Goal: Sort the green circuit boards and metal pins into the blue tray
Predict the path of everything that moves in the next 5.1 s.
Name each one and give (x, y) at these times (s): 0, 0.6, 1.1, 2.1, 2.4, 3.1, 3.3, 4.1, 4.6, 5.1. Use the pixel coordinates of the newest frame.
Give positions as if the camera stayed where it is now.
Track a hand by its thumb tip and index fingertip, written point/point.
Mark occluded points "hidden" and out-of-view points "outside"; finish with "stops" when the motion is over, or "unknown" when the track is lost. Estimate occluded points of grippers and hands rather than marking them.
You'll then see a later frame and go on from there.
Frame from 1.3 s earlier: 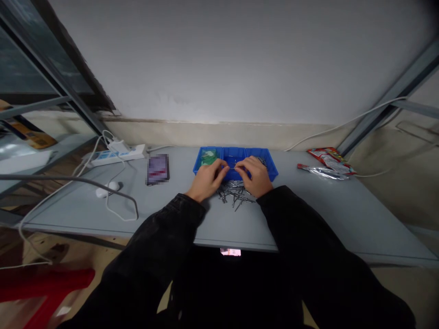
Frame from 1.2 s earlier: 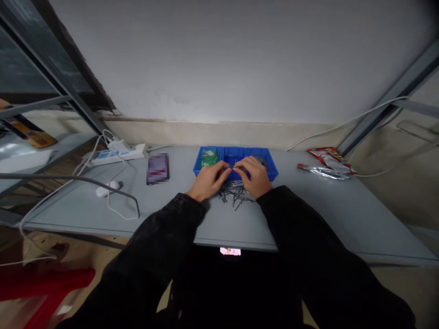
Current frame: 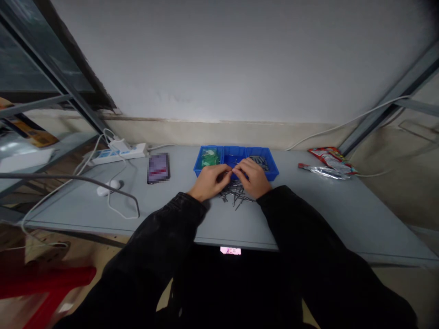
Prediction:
left hand: (231, 174)/(231, 177) (231, 174)/(231, 177) (232, 174)/(231, 177) (231, 173)/(230, 174) (230, 172)/(230, 174) (228, 169)/(228, 172) (228, 168)/(228, 171) (244, 188)/(245, 186) (243, 185)/(244, 186) (231, 165)/(232, 168)
right hand: (235, 169)/(235, 176) (235, 169)/(235, 177) (235, 170)/(235, 177) (236, 169)/(234, 174) (238, 167)/(238, 172) (239, 164)/(239, 170) (239, 165)/(239, 169) (253, 155)/(249, 153) (257, 153)/(254, 154) (237, 169)/(234, 172)

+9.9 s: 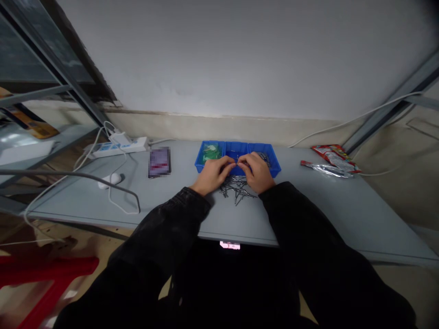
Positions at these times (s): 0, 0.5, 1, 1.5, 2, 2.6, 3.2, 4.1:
right hand: (241, 163)/(238, 167) (241, 163)/(238, 167) (241, 162)/(238, 167) (241, 163)/(238, 167) (241, 163)/(238, 167) (241, 163)/(238, 167) (241, 163)/(238, 167) (251, 152)/(250, 155)

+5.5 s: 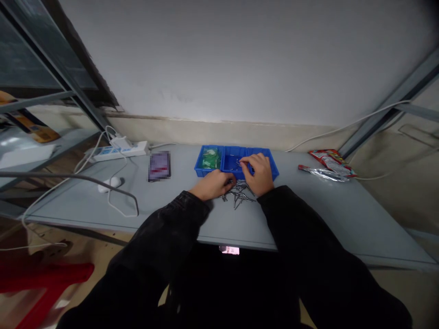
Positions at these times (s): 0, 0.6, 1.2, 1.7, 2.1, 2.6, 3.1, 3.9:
left hand: (234, 184)/(234, 184) (237, 180)/(238, 178) (236, 170)/(234, 170) stops
right hand: (243, 163)/(240, 164) (239, 167)/(239, 171) stops

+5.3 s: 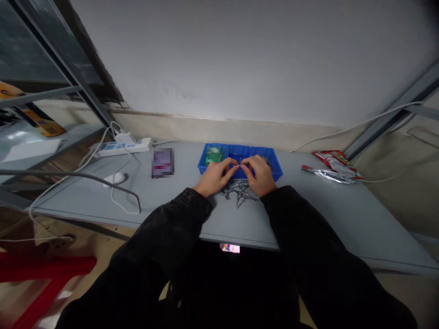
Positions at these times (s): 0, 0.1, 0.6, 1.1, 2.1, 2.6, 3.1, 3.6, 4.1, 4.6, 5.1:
left hand: (238, 168)/(238, 168) (238, 168)/(238, 168) (238, 168)/(238, 167) (238, 167)/(237, 168) (236, 176)/(236, 177) (236, 185)/(236, 186) (238, 170)/(237, 168) stops
right hand: (243, 166)/(241, 169) (243, 165)/(241, 169) (243, 165)/(241, 169) (243, 166)/(241, 170) (247, 154)/(244, 154) (246, 156)/(245, 157) (240, 165)/(243, 173) (244, 162)/(242, 166) (242, 164)/(240, 168) stops

